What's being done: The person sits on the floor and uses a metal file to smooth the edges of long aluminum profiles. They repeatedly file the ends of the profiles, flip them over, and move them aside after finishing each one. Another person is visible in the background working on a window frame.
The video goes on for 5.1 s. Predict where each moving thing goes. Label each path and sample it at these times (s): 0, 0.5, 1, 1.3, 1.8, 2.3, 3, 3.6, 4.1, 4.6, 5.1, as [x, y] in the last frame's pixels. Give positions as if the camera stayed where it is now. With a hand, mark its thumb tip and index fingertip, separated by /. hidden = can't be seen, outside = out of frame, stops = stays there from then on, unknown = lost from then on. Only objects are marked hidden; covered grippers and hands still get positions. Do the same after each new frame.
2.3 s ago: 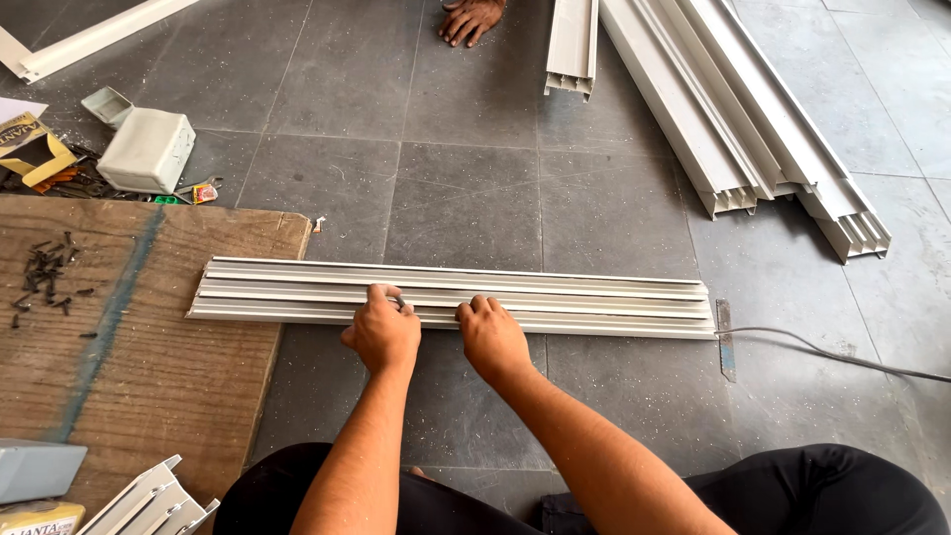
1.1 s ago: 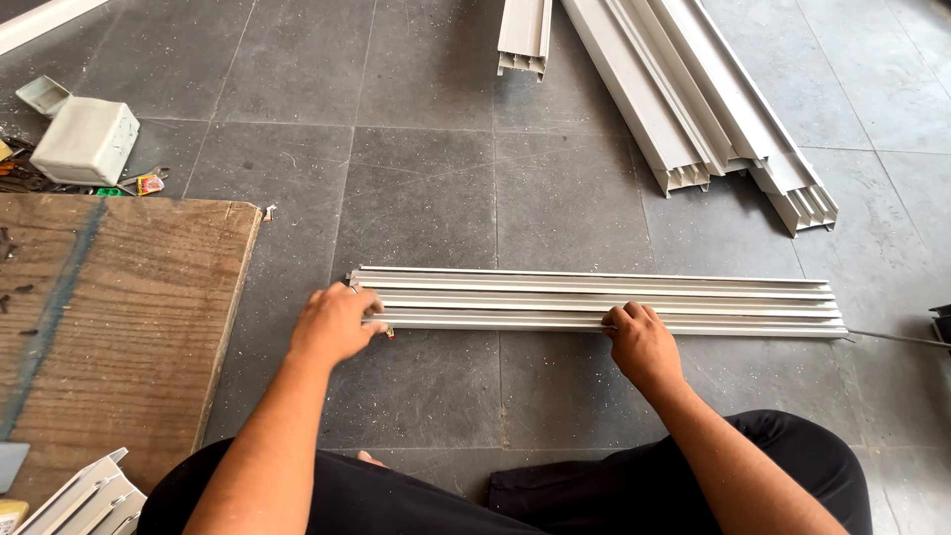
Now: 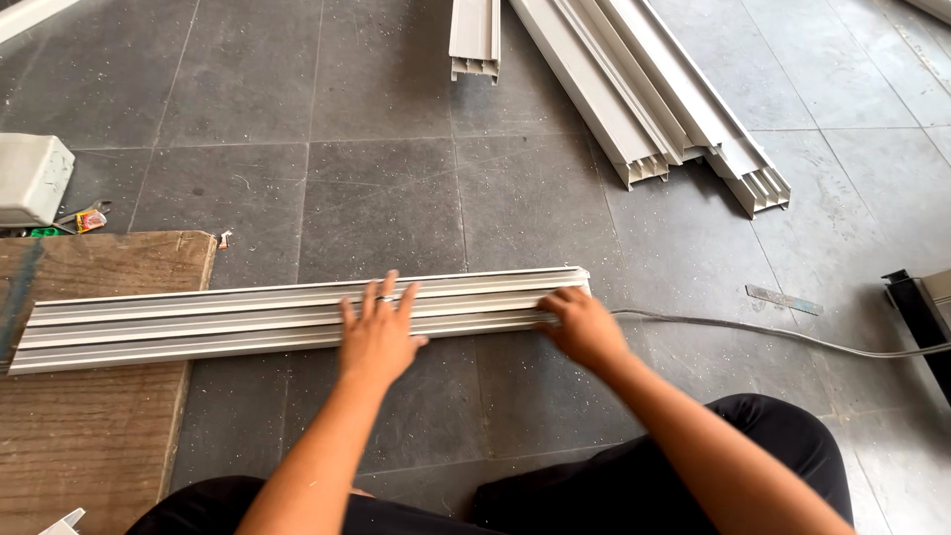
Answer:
long white grooved profile: [309, 317] [342, 312] [358, 314] [353, 313] [343, 313] [403, 298] [396, 294] [415, 290] [408, 301] [402, 289] [395, 287]
long gray seal strip: [758, 330] [785, 384] [843, 380] [833, 383] [823, 377] [807, 393] [807, 393] [810, 395] [794, 397] [817, 384] [805, 390]
flat metal blade with blue patch: [783, 300] [783, 300] [783, 300] [783, 300] [783, 300] [789, 286] [627, 307] [612, 323] [654, 315] [632, 331] [632, 331]
left hand: [424, 341]/[410, 280] [542, 326]/[523, 278] [548, 325]/[530, 278] [544, 325]/[529, 279] [544, 322]/[523, 275] [542, 317]/[528, 270] [617, 304]/[606, 289] [617, 301]/[612, 293] [607, 282]/[598, 275] [600, 276]/[600, 269] [574, 266]/[579, 274]
right hand: [535, 325]/[540, 308] [621, 321]/[604, 315] [669, 322]/[660, 313] [683, 324]/[672, 316] [666, 316]/[670, 312] [789, 302]/[805, 295] [614, 328]/[613, 320] [603, 333]/[601, 330] [643, 334]/[653, 329] [616, 279]/[610, 269] [609, 285]/[603, 282]

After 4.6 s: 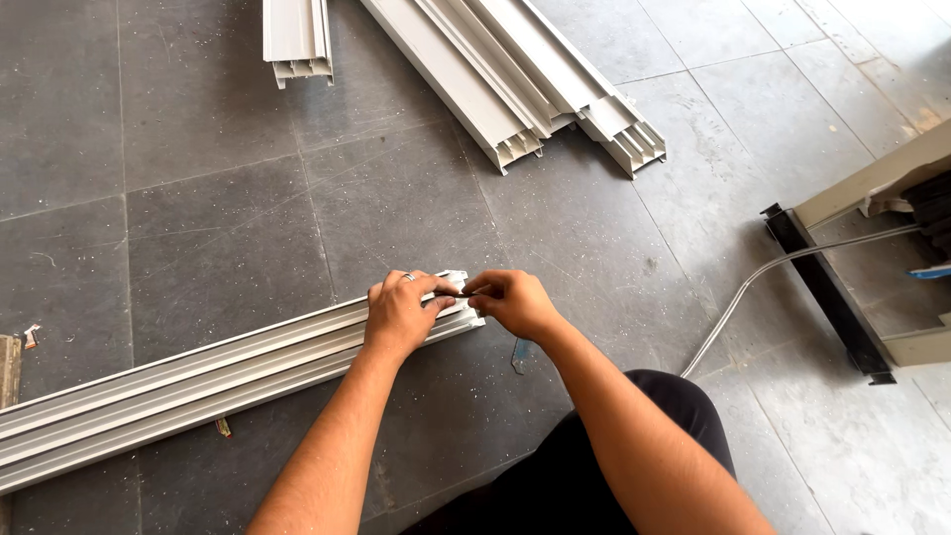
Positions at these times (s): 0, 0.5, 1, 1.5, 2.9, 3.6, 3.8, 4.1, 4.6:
long white grooved profile: [205, 380] [210, 371] [205, 372] [153, 405] [218, 379] [375, 324] [375, 325] [344, 331] [141, 424]
long gray seal strip: [692, 366] [687, 369] [681, 364] [679, 274] [559, 358] [656, 278] [634, 285] [619, 307] [568, 357]
left hand: [454, 303]/[454, 294] [432, 292]/[442, 298] [431, 295]/[434, 296] [243, 370]/[241, 367] [45, 433]/outside [58, 419]/[35, 403] [109, 417]/[102, 414] [42, 419]/[7, 414] [141, 449]/[95, 401]
right hand: [470, 303]/[465, 291] [475, 304]/[469, 301] [450, 316]/[458, 299] [452, 320]/[459, 305] [245, 379]/[244, 372] [379, 329]/[383, 324] [379, 328]/[385, 324] [353, 332]/[357, 329] [140, 437]/[129, 427]

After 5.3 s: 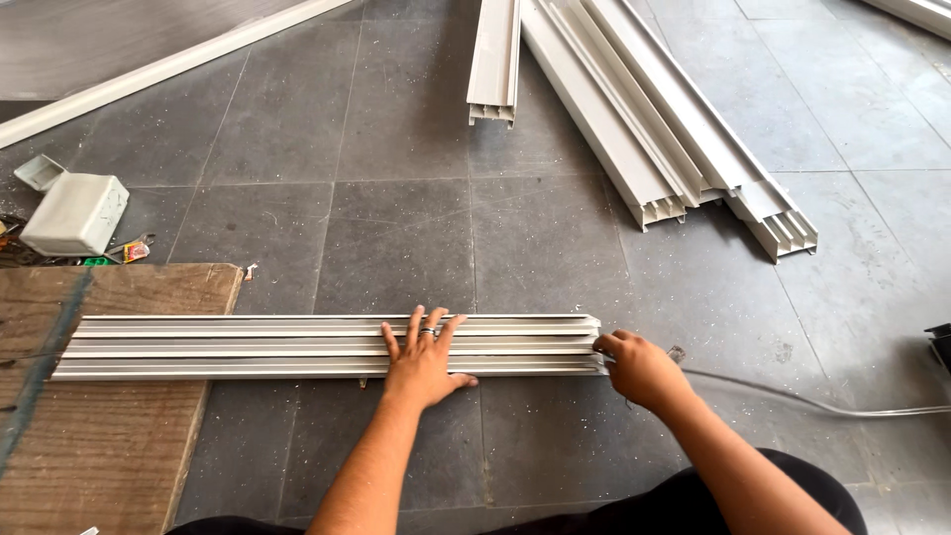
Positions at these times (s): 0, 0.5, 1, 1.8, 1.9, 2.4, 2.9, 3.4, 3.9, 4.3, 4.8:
long white grooved profile: [333, 346] [349, 336] [338, 341] [329, 341] [315, 344] [350, 343] [379, 335] [402, 327] [403, 329] [397, 335] [393, 332]
long gray seal strip: [810, 401] [803, 449] [821, 443] [832, 437] [839, 456] [839, 456] [839, 456] [831, 448] [833, 452] [800, 422] [808, 428]
flat metal blade with blue patch: [670, 358] [670, 358] [670, 358] [670, 358] [670, 358] [643, 363] [607, 380] [601, 330] [603, 333] [628, 345] [638, 373]
left hand: [475, 387]/[459, 313] [478, 375]/[460, 308] [473, 376]/[457, 310] [475, 378]/[457, 310] [470, 378]/[453, 309] [473, 374]/[452, 306] [600, 331]/[594, 317] [613, 337]/[605, 331] [614, 337]/[607, 335] [599, 311]/[595, 310] [590, 305]/[589, 300]
right hand: [605, 361]/[596, 346] [614, 341]/[612, 340] [650, 349]/[644, 343] [651, 338]/[657, 329] [659, 335]/[673, 320] [665, 370]/[674, 352] [615, 404]/[610, 392] [605, 351]/[604, 344] [606, 351]/[603, 350] [625, 358]/[651, 351] [611, 313]/[607, 294]

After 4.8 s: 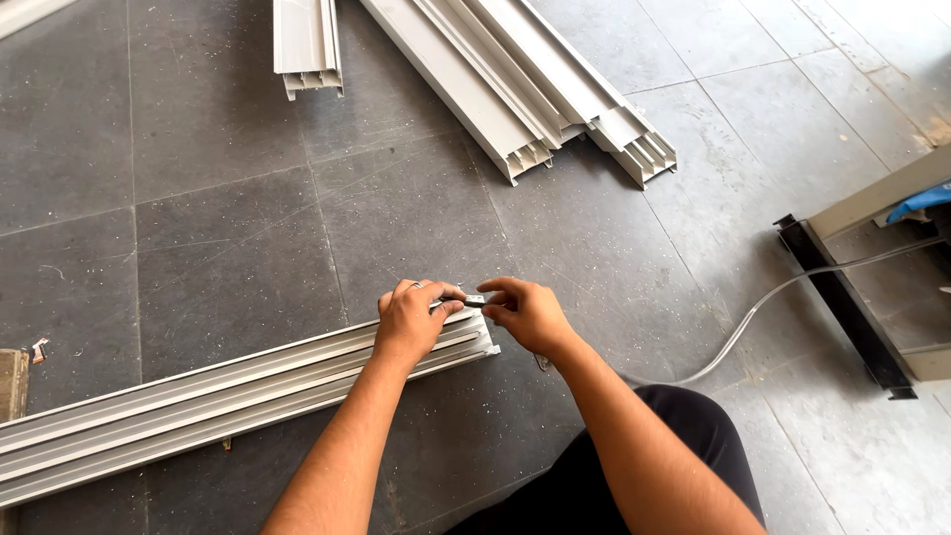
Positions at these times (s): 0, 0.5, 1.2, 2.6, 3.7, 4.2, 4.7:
long white grooved profile: [223, 406] [232, 396] [222, 395] [127, 448] [363, 376] stops
long gray seal strip: [691, 377] [693, 362] [690, 371] [492, 476] [361, 487] [84, 522] outside
left hand: [463, 306]/[463, 300] [461, 307]/[459, 305] [443, 306]/[436, 305] [147, 403]/[107, 401] [18, 456]/outside outside outside
right hand: [486, 310]/[479, 289] [484, 308]/[483, 307] [465, 318]/[475, 306] [288, 379]/[293, 368] [404, 353]/[402, 341] [66, 467]/[65, 445] [43, 460]/[29, 456]

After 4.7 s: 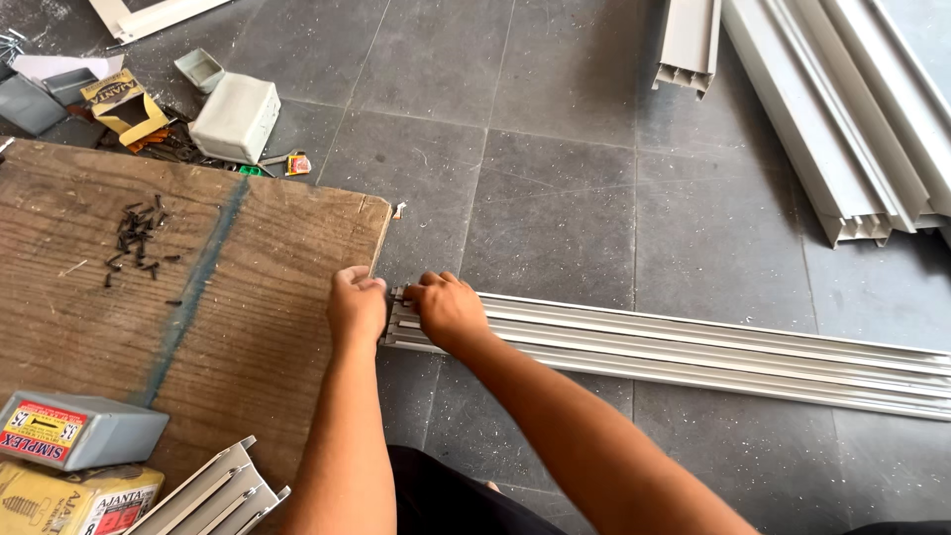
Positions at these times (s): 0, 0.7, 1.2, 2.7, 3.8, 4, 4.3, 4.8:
long white grooved profile: [676, 354] [619, 360] [405, 318] [436, 321] [494, 332] [503, 323] [517, 316] [523, 317]
long gray seal strip: outside outside outside [930, 489] [945, 520] [945, 520] [950, 502] outside
flat metal blade with blue patch: outside outside outside outside [742, 402] [739, 369] [741, 342] [755, 355]
left hand: [384, 278]/[365, 267] [461, 357]/[481, 289] [532, 391]/[537, 315] [658, 406]/[677, 342] [710, 349]/[704, 331] [727, 347]/[718, 336] [729, 345]/[725, 340] [732, 345]/[729, 338]
right hand: [418, 300]/[406, 293] [738, 430]/[735, 340] [562, 365]/[568, 319] [748, 366]/[749, 364] [735, 414]/[730, 393] [732, 388]/[722, 377] [724, 367]/[716, 357] [741, 377]/[730, 360]

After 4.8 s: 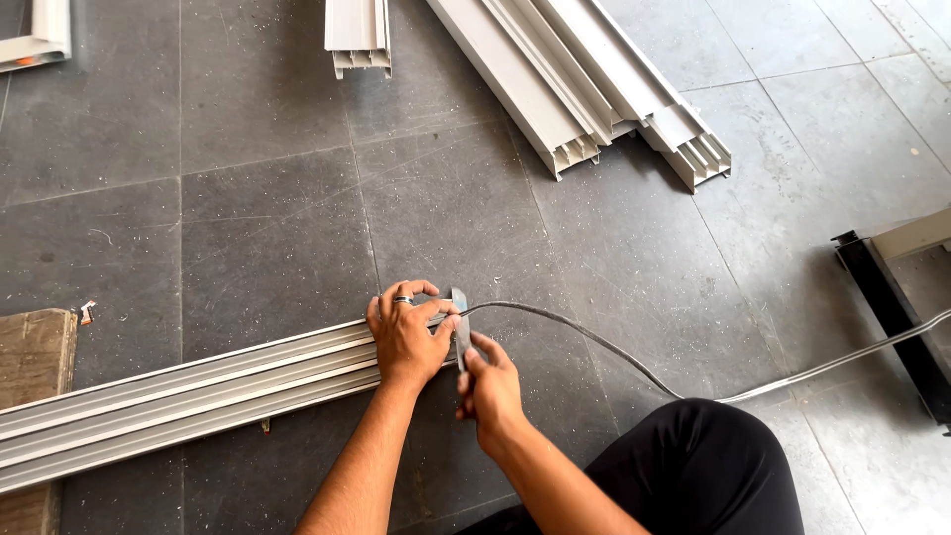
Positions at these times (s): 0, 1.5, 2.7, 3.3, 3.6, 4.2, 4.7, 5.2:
long white grooved profile: [205, 397] [150, 428] [105, 447] [112, 440] [124, 435] [129, 428] [130, 429] [138, 427]
long gray seal strip: [666, 389] [599, 523] stops
flat metal blade with blue patch: [462, 330] [552, 353] [321, 420] [389, 377] [475, 368] [493, 355] [420, 367] [522, 326]
left hand: [457, 321]/[451, 316] [339, 431]/[305, 336] [332, 428]/[287, 340] [333, 422]/[312, 353] stops
right hand: [468, 350]/[465, 334] [451, 398]/[473, 365] [366, 405]/[360, 422] [419, 371]/[413, 382] [498, 360]/[487, 370] [505, 353]/[493, 362] [443, 359]/[435, 371] [532, 339]/[531, 336]

